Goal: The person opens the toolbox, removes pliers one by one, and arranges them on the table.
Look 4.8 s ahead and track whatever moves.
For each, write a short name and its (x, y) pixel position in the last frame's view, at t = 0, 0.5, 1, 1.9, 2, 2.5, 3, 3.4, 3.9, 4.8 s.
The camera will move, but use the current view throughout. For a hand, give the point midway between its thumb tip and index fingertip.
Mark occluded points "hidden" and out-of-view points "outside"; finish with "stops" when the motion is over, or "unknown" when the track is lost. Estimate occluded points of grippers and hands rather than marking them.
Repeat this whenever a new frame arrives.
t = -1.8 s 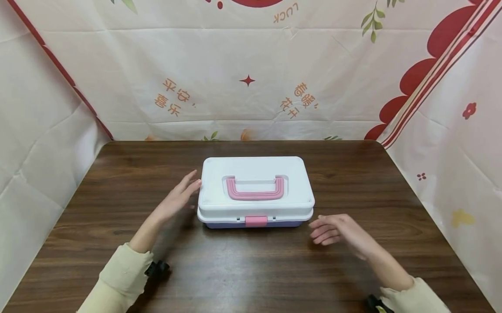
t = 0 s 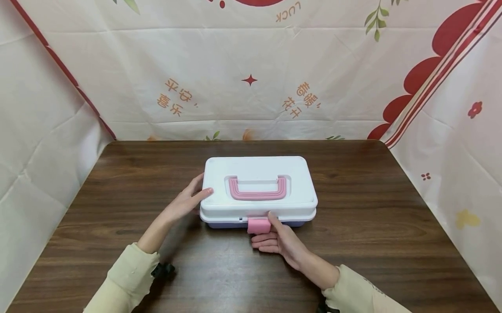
blue toolbox with white lid: (258, 192) (258, 192) (258, 192) (258, 193) (258, 193) (259, 192) (259, 189) (258, 187) (257, 179) (257, 172)
left hand: (218, 181) (217, 180) (217, 188) (218, 205) (217, 205) (218, 196) (217, 173) (218, 164) (215, 142) (215, 141)
right hand: (269, 222) (270, 237) (286, 235) (313, 201) (312, 203) (315, 195) (316, 172) (315, 162) (314, 139) (309, 139)

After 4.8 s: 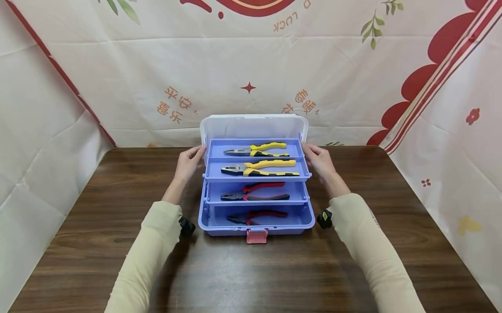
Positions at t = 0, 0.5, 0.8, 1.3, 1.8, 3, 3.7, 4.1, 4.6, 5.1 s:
left hand: (214, 147) (217, 154) (217, 154) (216, 157) (217, 159) (215, 166) (215, 167) (215, 167) (208, 166) (212, 194)
right hand: (308, 145) (306, 154) (305, 157) (305, 158) (305, 158) (305, 164) (306, 166) (307, 164) (309, 135) (283, 122)

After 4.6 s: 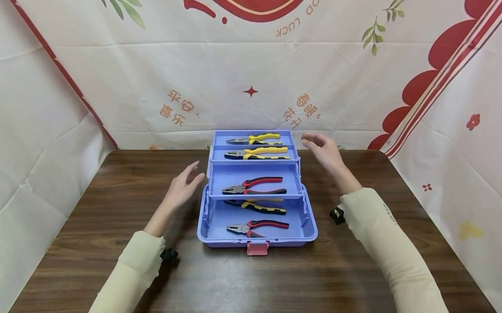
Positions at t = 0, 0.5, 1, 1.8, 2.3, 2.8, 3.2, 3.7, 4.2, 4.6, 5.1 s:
yellow and black needle-nose pliers: (256, 139) (256, 139) (256, 139) (256, 139) (254, 141) (253, 140) (252, 140) (257, 137) (266, 130) (280, 128) (298, 136)
left hand: (210, 168) (214, 196) (217, 203) stops
right hand: (311, 138) (285, 125) (264, 130) (258, 134) (256, 137) (256, 139) (256, 141) (258, 136) (265, 126) (281, 121) (299, 126)

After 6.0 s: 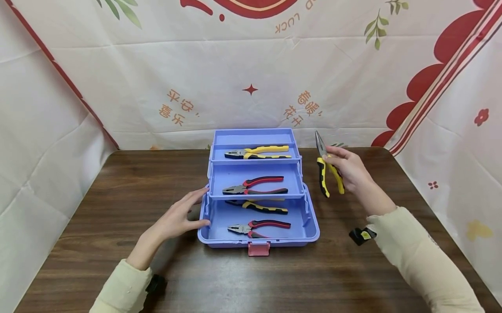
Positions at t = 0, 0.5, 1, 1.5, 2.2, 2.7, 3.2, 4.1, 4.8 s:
yellow and black needle-nose pliers: (326, 164) (328, 183) (322, 197) (320, 199) (322, 203) (323, 211) stops
right hand: (330, 152) (334, 173) (325, 185) (324, 190) (326, 192) (333, 182) (327, 152) (266, 142) (252, 147)

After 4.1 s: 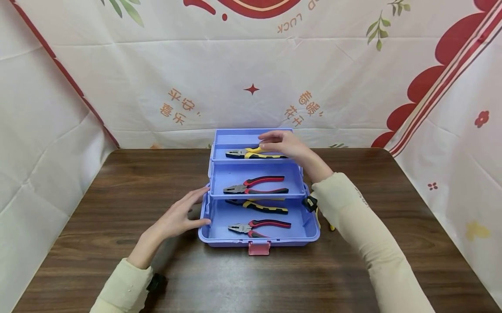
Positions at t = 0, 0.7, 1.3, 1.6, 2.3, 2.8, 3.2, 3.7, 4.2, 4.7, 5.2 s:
yellow and black combination pliers: (256, 153) (256, 153) (252, 154) (251, 154) (253, 152) (260, 149) (272, 133) (297, 135) (323, 153) (338, 176) (343, 194)
right hand: (267, 142) (253, 146) (252, 151) (252, 153) (253, 154) (256, 145) (269, 124) (296, 118) (322, 133) (336, 156) (342, 175)

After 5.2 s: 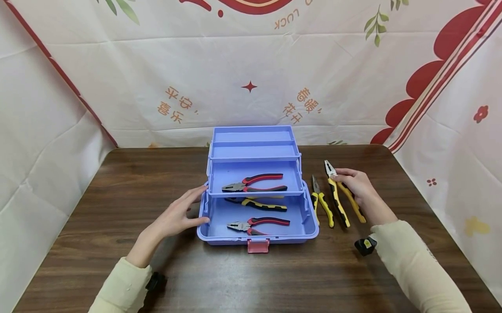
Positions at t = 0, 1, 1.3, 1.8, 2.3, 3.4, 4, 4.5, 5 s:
right hand: (340, 173) (341, 184) (343, 186) (343, 168) (302, 150) (250, 182) (249, 184) (250, 185) (250, 181)

